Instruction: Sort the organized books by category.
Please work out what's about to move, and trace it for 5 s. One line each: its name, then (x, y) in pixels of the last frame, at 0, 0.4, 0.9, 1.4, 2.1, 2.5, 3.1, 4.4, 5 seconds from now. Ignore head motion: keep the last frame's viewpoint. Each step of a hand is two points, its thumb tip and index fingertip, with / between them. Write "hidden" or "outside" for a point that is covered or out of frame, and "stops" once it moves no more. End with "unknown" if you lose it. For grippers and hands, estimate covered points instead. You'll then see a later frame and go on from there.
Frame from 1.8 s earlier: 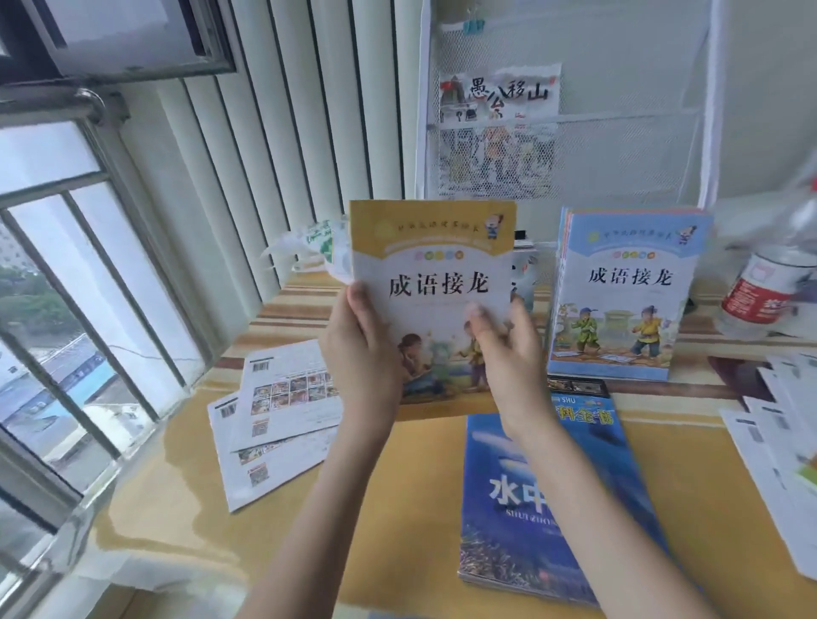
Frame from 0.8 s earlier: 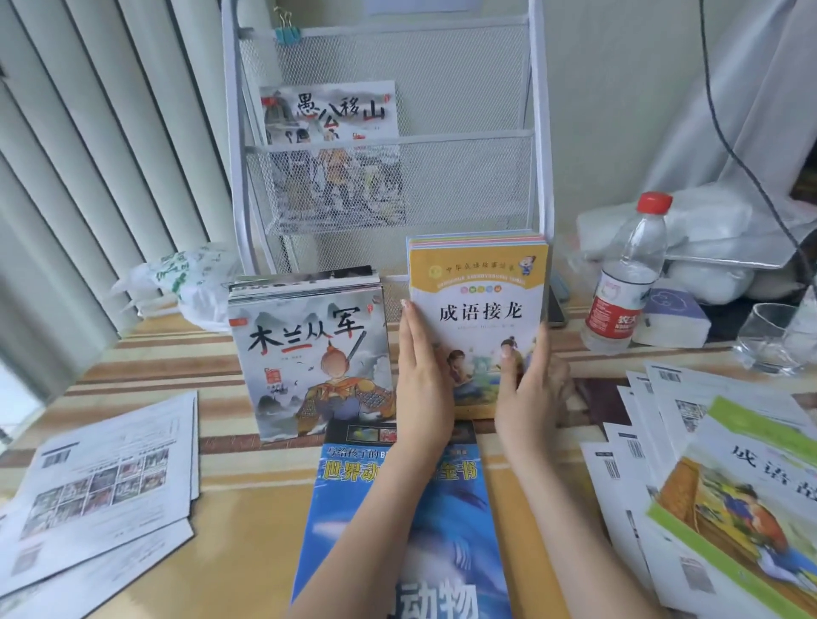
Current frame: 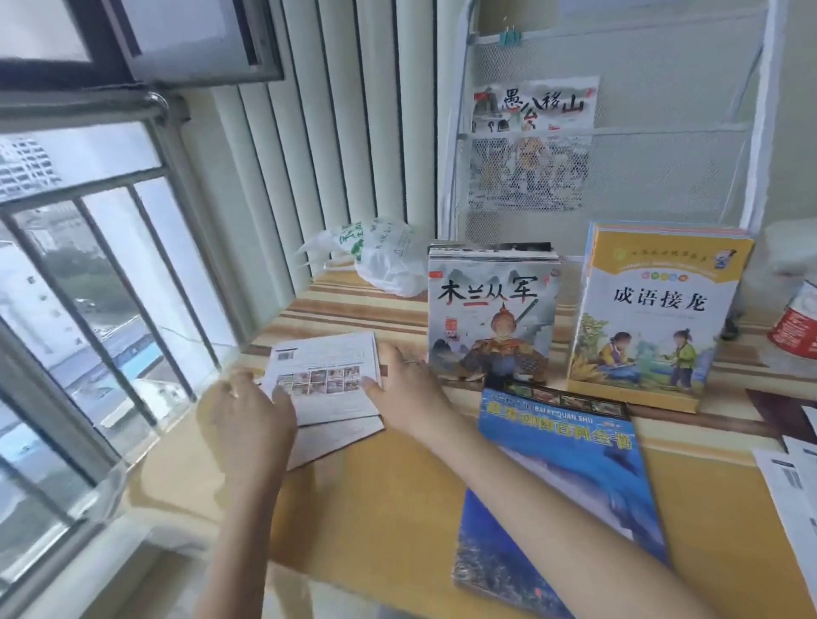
bunch of picture booklets with mountain cover (高山流水): (322, 388) (300, 398) (297, 407) (308, 409) (314, 409) (314, 408) (315, 407) (377, 322) (383, 346)
left hand: (272, 389)/(248, 381) (278, 388)/(256, 372) (226, 395)/(231, 378) (220, 400)/(231, 392) (255, 412)/(249, 387) (260, 412)/(256, 390) (261, 408)/(259, 391) (314, 306)/(324, 296) (336, 328)/(333, 331)
right hand: (363, 374)/(385, 346) (320, 406)/(350, 355) (341, 409)/(350, 352) (337, 387)/(347, 356) (345, 382)/(358, 368) (343, 385)/(349, 377) (361, 378)/(374, 363) (441, 278)/(438, 267) (413, 312)/(434, 304)

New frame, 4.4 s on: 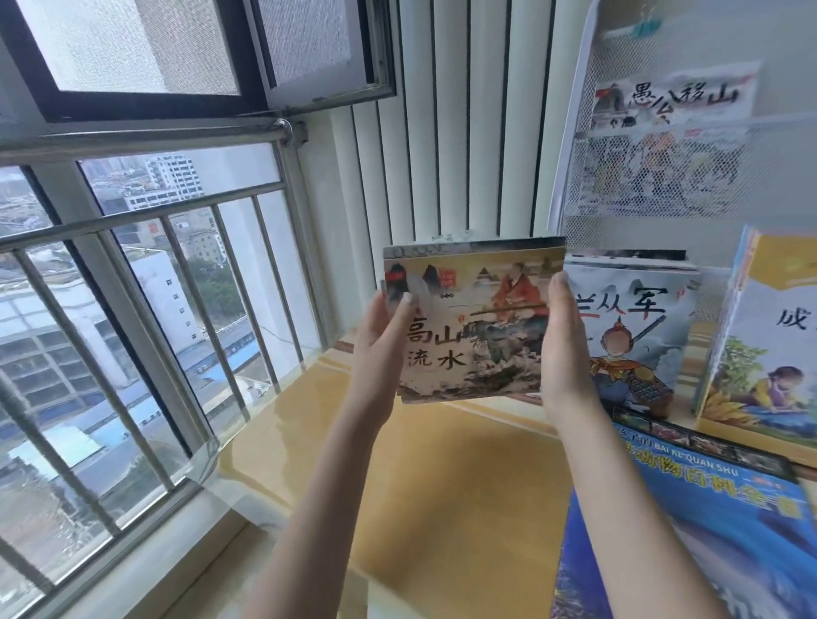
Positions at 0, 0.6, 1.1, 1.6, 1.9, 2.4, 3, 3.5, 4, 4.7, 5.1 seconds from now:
bunch of picture booklets with mountain cover (高山流水): (475, 322) (477, 350) (593, 342) (601, 336) (594, 334) stops
left hand: (413, 296)/(424, 288) (430, 326)/(424, 330) (547, 321)/(518, 310) (551, 337)/(521, 296) (554, 345)/(521, 301) (700, 388)/(733, 358) outside outside (785, 363)/(735, 342) (751, 356)/(704, 306) (749, 366)/(743, 303)
right hand: (555, 276)/(545, 270) (516, 314)/(537, 310) (646, 339)/(681, 314) (668, 356)/(696, 331) (605, 376)/(655, 323) outside outside outside outside outside outside

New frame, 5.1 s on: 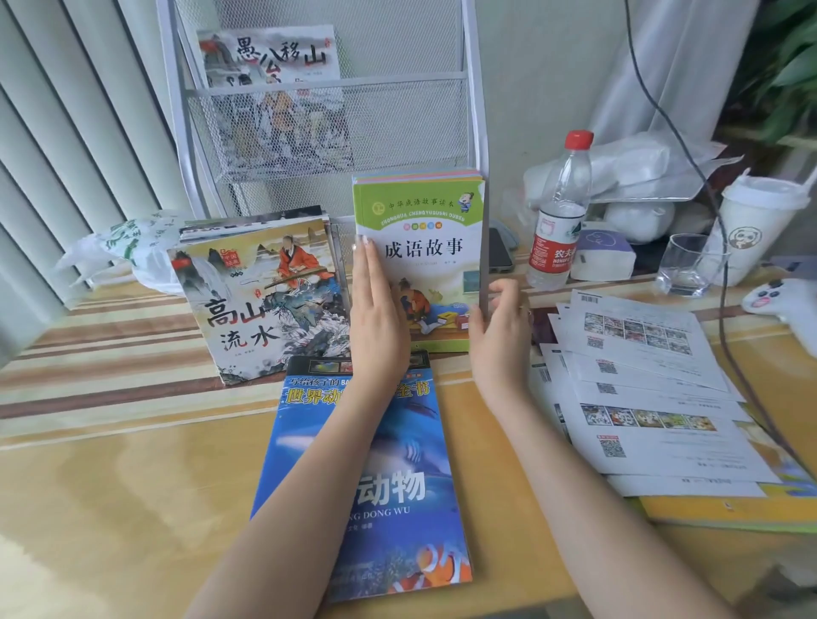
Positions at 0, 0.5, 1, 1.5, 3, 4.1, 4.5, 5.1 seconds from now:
bunch of picture booklets with grey cover (孔融让梨): (645, 396) (629, 403) (627, 400) (603, 373) (556, 337) (263, 303) stops
left hand: (383, 291)/(363, 243) (549, 346)/(545, 323) (550, 356)/(558, 356) (535, 342)/(522, 309) (539, 269)/(517, 268) (267, 280)/(205, 283) (254, 281)/(199, 282) (251, 284)/(193, 283)
right hand: (478, 305)/(492, 293) (637, 321)/(657, 297) (626, 380)/(642, 351) (686, 428)/(661, 355) (665, 218)/(621, 269) (320, 275)/(340, 259) (332, 280)/(352, 270) (307, 354)/(321, 356)

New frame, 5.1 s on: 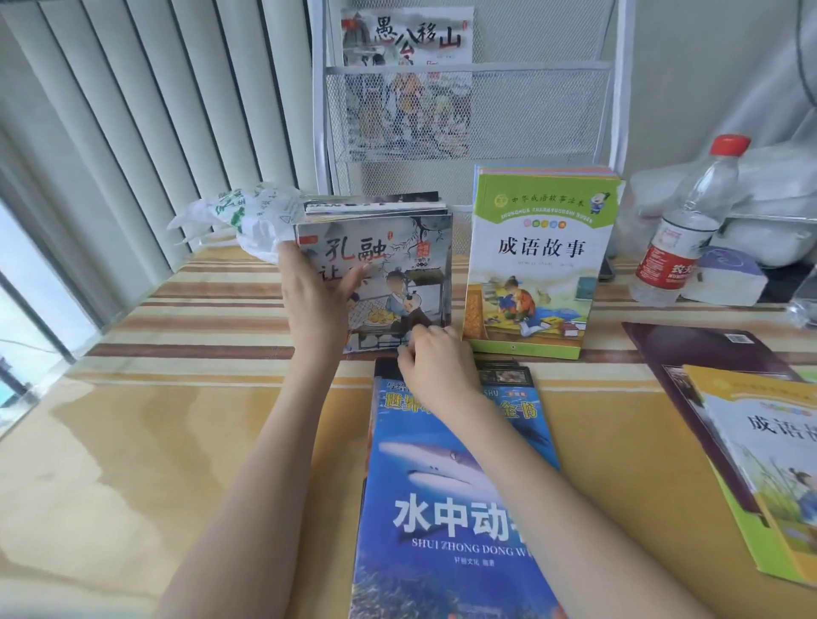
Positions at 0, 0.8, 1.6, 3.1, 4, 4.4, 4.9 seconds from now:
yellow idiom story book (成语故事): (772, 459) (772, 459) outside (578, 254) (539, 272) stops
dark maroon encyclopedia: (689, 357) (689, 357) (689, 357) (689, 357) outside (729, 338) (787, 333)
green insect encyclopedia (昆虫世界): (760, 542) (760, 542) (760, 542) (760, 542) (760, 542) (760, 542) outside
left hand: (365, 263)/(313, 256) (371, 273)/(305, 239) (622, 397)/(623, 390) (529, 218)/(512, 218) (660, 378)/(698, 295) (690, 319)/(684, 316) (661, 353)/(793, 315)
right hand: (404, 339)/(414, 342) (404, 333)/(435, 278) (675, 426)/(723, 400) (603, 293)/(615, 294) (789, 372)/(752, 371) (807, 403)/outside (749, 483)/(740, 439)

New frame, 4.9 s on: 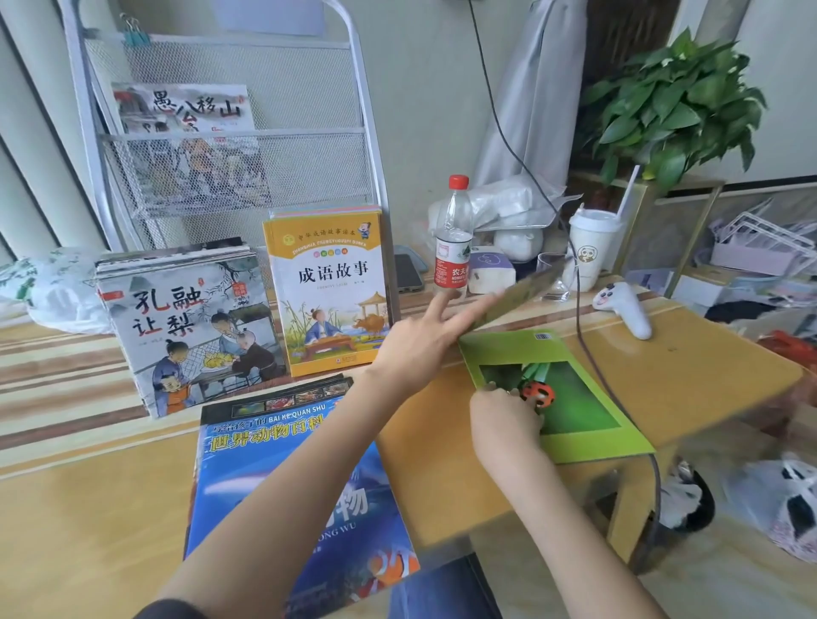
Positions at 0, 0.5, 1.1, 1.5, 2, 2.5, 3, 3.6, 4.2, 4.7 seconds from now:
dark maroon encyclopedia: (504, 303) (502, 337) hidden hidden hidden hidden hidden hidden hidden hidden
green insect encyclopedia (昆虫世界): (551, 396) (526, 358) (550, 225) (500, 268) (453, 290) (297, 489) (286, 499) (270, 357) (370, 395) (482, 409)
encyclopedia stack with blue shark cover: (300, 500) (300, 500) (300, 500) (300, 500) (300, 500) (292, 557) outside hidden hidden hidden
left hand: (430, 334)/(489, 289) (503, 372)/(492, 359) (494, 259)/(482, 260) (466, 292)/(456, 270) (428, 313)/(418, 301) (281, 444)/(222, 435) (242, 419)/(218, 417) (251, 356)/(228, 324) (282, 333)/(274, 348) (421, 344)/(390, 344)
right hand: (502, 411)/(499, 383) (546, 364)/(534, 367) (551, 310)/(660, 265) (534, 259)/(528, 257) (477, 306)/(483, 295) (323, 431)/(363, 374) (329, 434)/(343, 383) (343, 335)/(346, 290) (375, 336)/(379, 319) (488, 371)/(515, 351)

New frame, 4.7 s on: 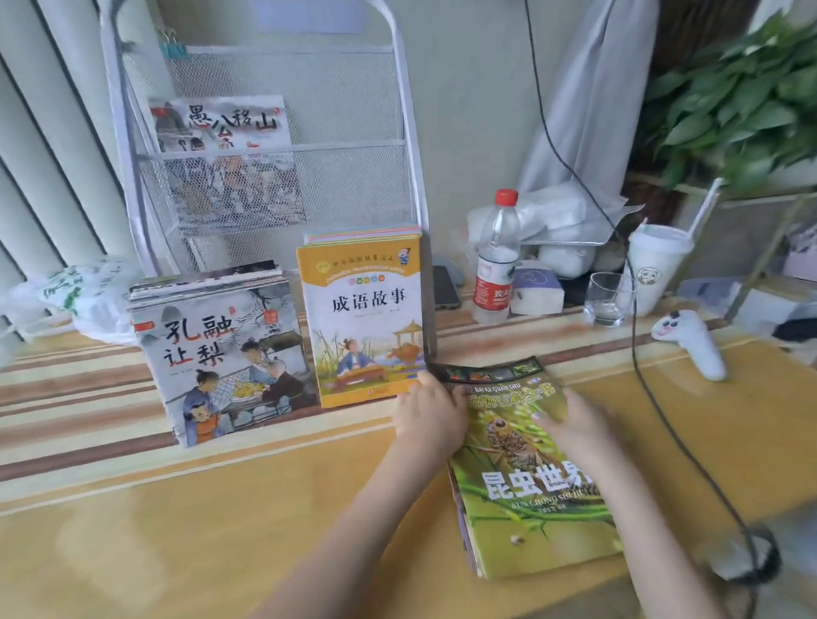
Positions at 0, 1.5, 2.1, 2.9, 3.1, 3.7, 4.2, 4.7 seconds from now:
bunch of picture booklets with grey cover (孔融让梨): (227, 361) (227, 361) (227, 361) (227, 361) (227, 361) (232, 363) (226, 360) (119, 429)
yellow idiom story book (成语故事): (364, 320) (381, 302) (340, 410) (368, 473) (369, 473) (357, 472) stops
green insect encyclopedia (昆虫世界): (526, 459) (539, 441) stops
idiom book stack with light blue cover: hidden (379, 224) (331, 298) hidden hidden hidden hidden hidden
picture booklet stack with Mulan cover (木兰从军): (204, 274) (204, 274) (204, 274) (204, 274) (204, 274) (207, 276) (197, 274) (65, 338)
left hand: (459, 380)/(425, 375) (366, 275)/(325, 254) (320, 375)/(265, 347) (335, 408)/(322, 440) (331, 408)/(312, 441) (208, 335)/(161, 339) (201, 334)/(161, 319) (73, 417)/(11, 392)
right hand: (534, 414)/(563, 390) (384, 292)/(420, 268) (345, 399)/(381, 342) (371, 399)/(402, 413) (372, 403)/(407, 435) (256, 330)/(313, 302) (235, 327)/(260, 301) (129, 386)/(155, 354)

